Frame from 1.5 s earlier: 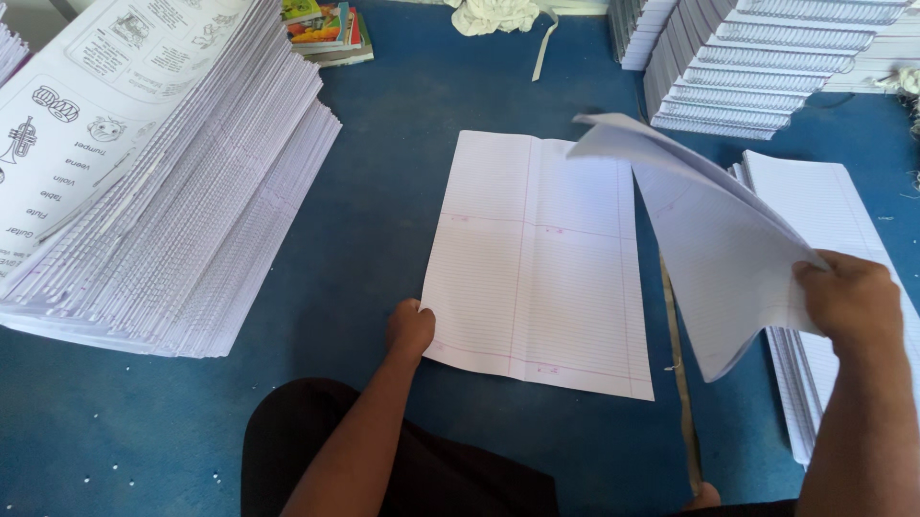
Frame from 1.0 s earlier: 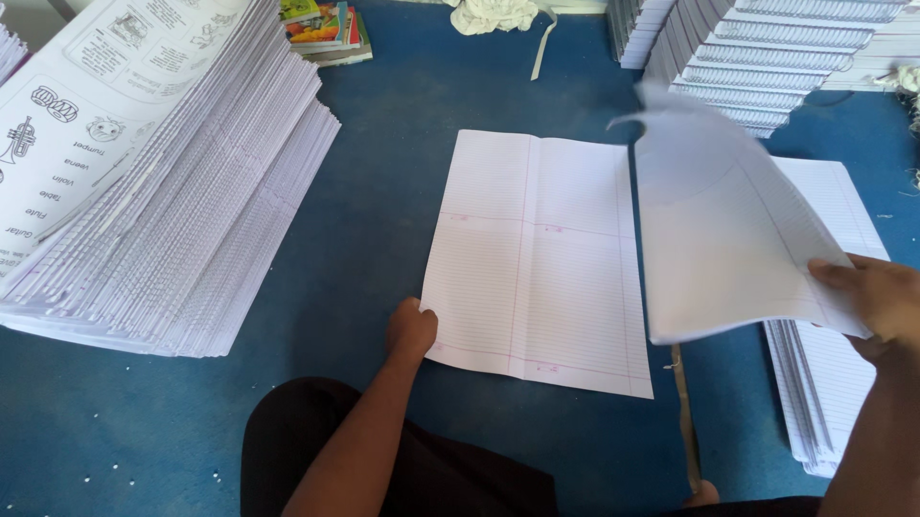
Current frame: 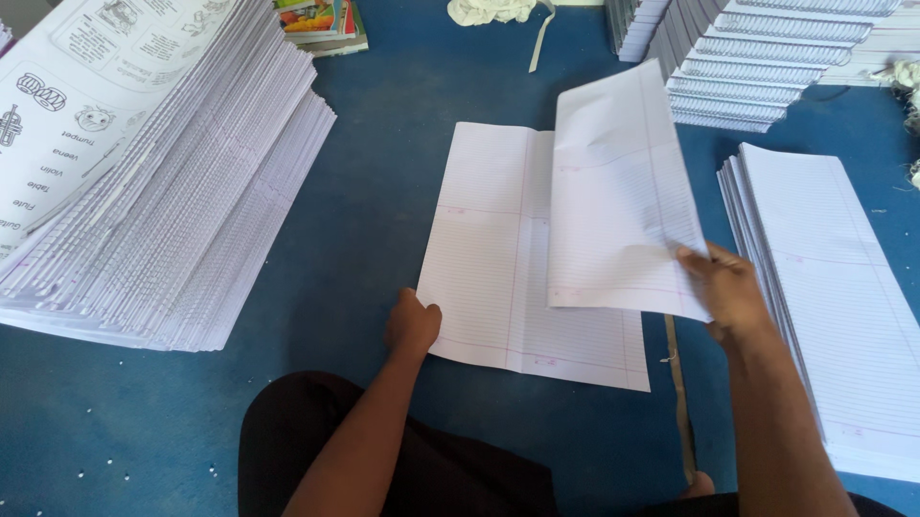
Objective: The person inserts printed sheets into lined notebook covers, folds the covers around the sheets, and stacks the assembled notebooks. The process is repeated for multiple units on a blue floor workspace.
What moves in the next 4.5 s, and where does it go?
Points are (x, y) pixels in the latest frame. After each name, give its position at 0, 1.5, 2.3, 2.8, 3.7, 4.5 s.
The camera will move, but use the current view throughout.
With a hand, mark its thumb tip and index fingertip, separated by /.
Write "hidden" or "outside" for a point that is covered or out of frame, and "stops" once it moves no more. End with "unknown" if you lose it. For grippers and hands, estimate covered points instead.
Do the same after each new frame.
folded bundle of lined sheets: (621, 201) (586, 229) (588, 227) (591, 232) (556, 229) (541, 243)
left hand: (431, 309)/(412, 297) (530, 337)/(530, 312) (531, 328)/(533, 309) (558, 361)/(529, 318) (535, 265)/(553, 286) (471, 271)/(464, 259)
right hand: (686, 253)/(673, 247) (639, 282)/(641, 298) (653, 281)/(647, 308) (643, 291)/(642, 287) (567, 287)/(569, 269) (607, 293)/(626, 293)

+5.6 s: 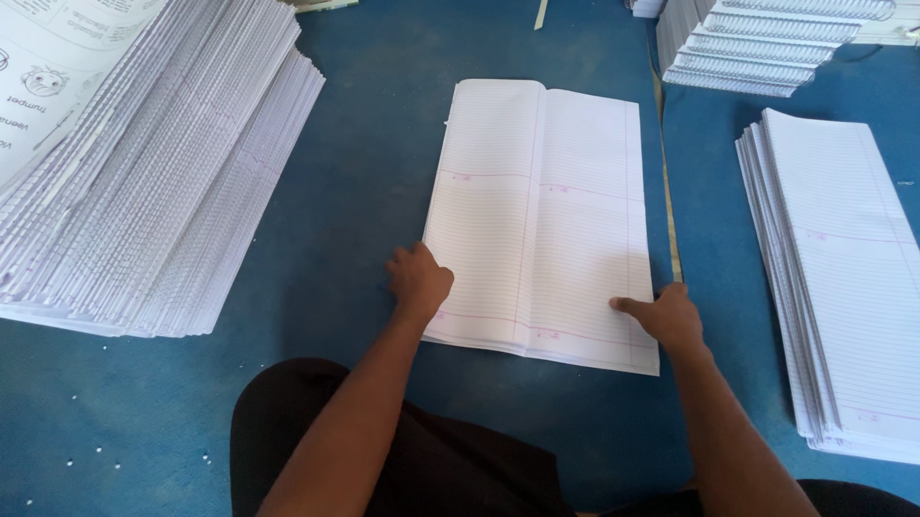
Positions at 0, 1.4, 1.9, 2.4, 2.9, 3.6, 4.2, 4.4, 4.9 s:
folded bundle of lined sheets: (536, 218) (555, 225) (525, 227) (501, 222) (504, 224) (528, 241) (539, 167) (542, 127) (606, 113)
large creased lined sheet: (517, 353) (559, 365) (538, 361) (505, 220) (502, 222) (528, 240) (541, 165) (544, 125) (609, 112)
left hand: (440, 273)/(421, 256) (458, 279)/(457, 264) (468, 256)/(460, 261) (442, 222)/(454, 243) (466, 261)/(469, 257) (480, 257)/(484, 257) (479, 148)/(477, 145) (489, 111)/(487, 96) (540, 99)/(547, 78)
right hand: (613, 301)/(661, 300) (640, 249)/(642, 238) (550, 246)/(547, 233) (487, 265)/(493, 252) (537, 263)/(563, 249) (568, 281)/(578, 264) (579, 257)/(584, 232) (585, 249)/(592, 223) (638, 176)/(648, 142)

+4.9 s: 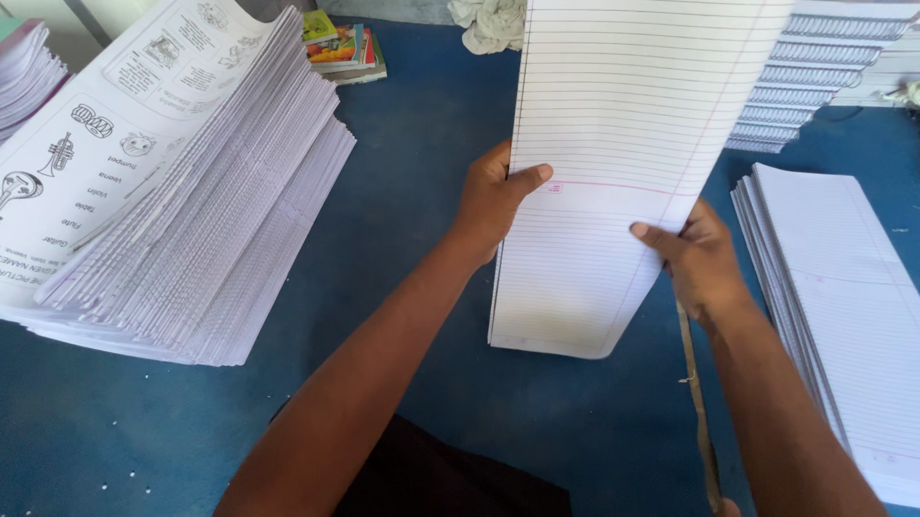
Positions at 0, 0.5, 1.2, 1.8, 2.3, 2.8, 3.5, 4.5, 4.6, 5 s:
folded bundle of lined sheets: (604, 180) (611, 179) (605, 179) (618, 180) (608, 183) (577, 206) (589, 244) (602, 289) stops
large creased lined sheet: (604, 180) (611, 179) (605, 179) (618, 180) (608, 183) (577, 206) (589, 244) (602, 289) stops
left hand: (548, 170)/(553, 153) (545, 165)/(547, 139) (539, 181)/(543, 158) (552, 162)/(556, 145) (545, 149)/(550, 131) (529, 135)/(535, 133) (540, 251)/(545, 242) (550, 350)/(546, 343) (550, 347)/(546, 341) (554, 342)/(551, 340)
right hand: (634, 230)/(642, 202) (638, 209)/(652, 169) (627, 238)/(635, 216) (637, 229)/(648, 198) (610, 299)/(615, 289) (613, 300)/(614, 286) (615, 311)/(619, 297) (642, 347)/(663, 325) (642, 347)/(665, 319) (655, 339)/(664, 321)

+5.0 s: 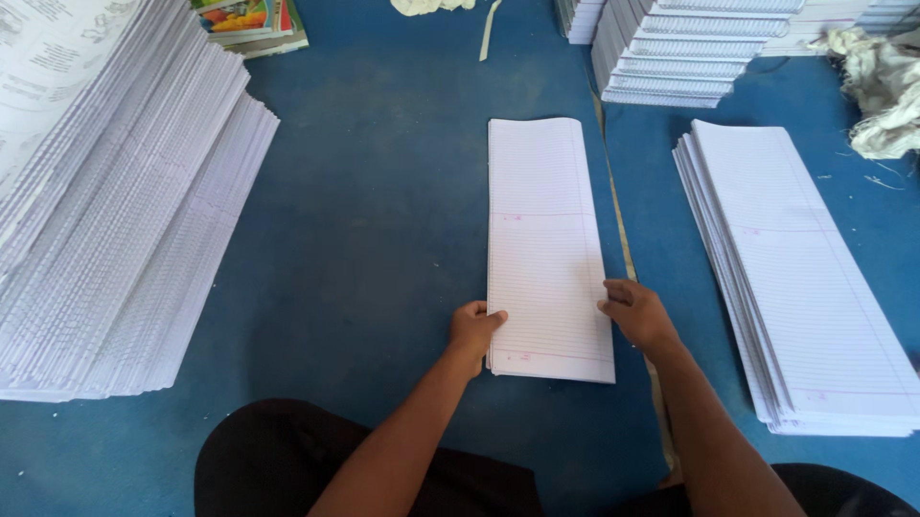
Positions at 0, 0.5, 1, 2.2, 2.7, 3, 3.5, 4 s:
folded bundle of lined sheets: (546, 247) (546, 246) (545, 245) (554, 248) (575, 244) (584, 242) (599, 241) (601, 243)
left hand: (504, 313)/(501, 310) (510, 306)/(507, 304) (510, 302)/(506, 300) (507, 313)/(503, 305) (494, 295)/(491, 284) (498, 294)/(493, 281) (504, 299)/(499, 288) (507, 309)/(504, 306)
right hand: (601, 300)/(609, 281) (601, 384)/(587, 320) (587, 376)/(585, 310) (629, 306)/(625, 281) (666, 291)/(670, 269) (685, 292)/(683, 290) (695, 314)/(704, 307) (695, 333)/(702, 339)

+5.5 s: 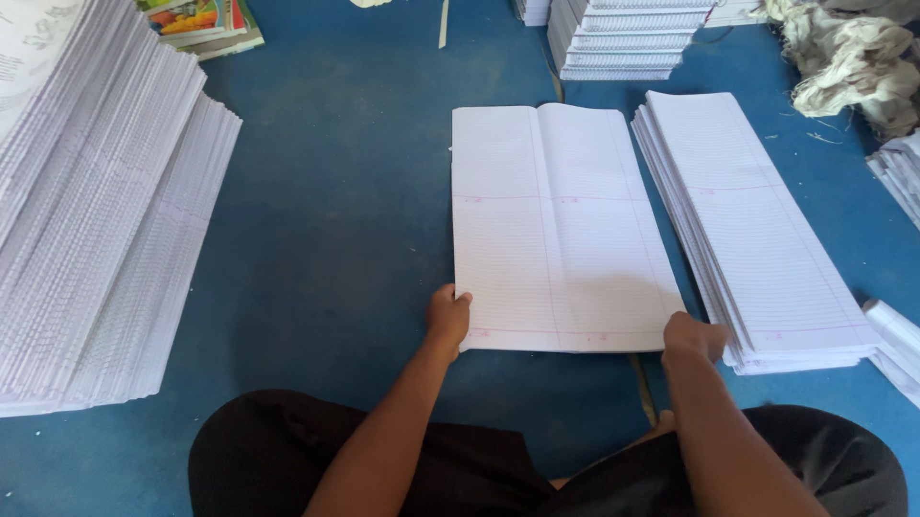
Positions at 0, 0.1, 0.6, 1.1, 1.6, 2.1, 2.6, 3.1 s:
left hand: (468, 292)/(472, 290) (468, 296)/(471, 293) (463, 284)/(452, 279) (460, 275)/(453, 256) (459, 288)/(454, 276) (455, 336)/(446, 319) (458, 322)/(460, 320) (452, 312)/(437, 301)
right hand: (683, 321)/(714, 331) (682, 314)/(703, 319) (667, 298)/(685, 301) (666, 286)/(672, 278) (669, 292)/(673, 282) (648, 298)/(673, 288) (518, 320)/(525, 286) (478, 367)/(474, 329)

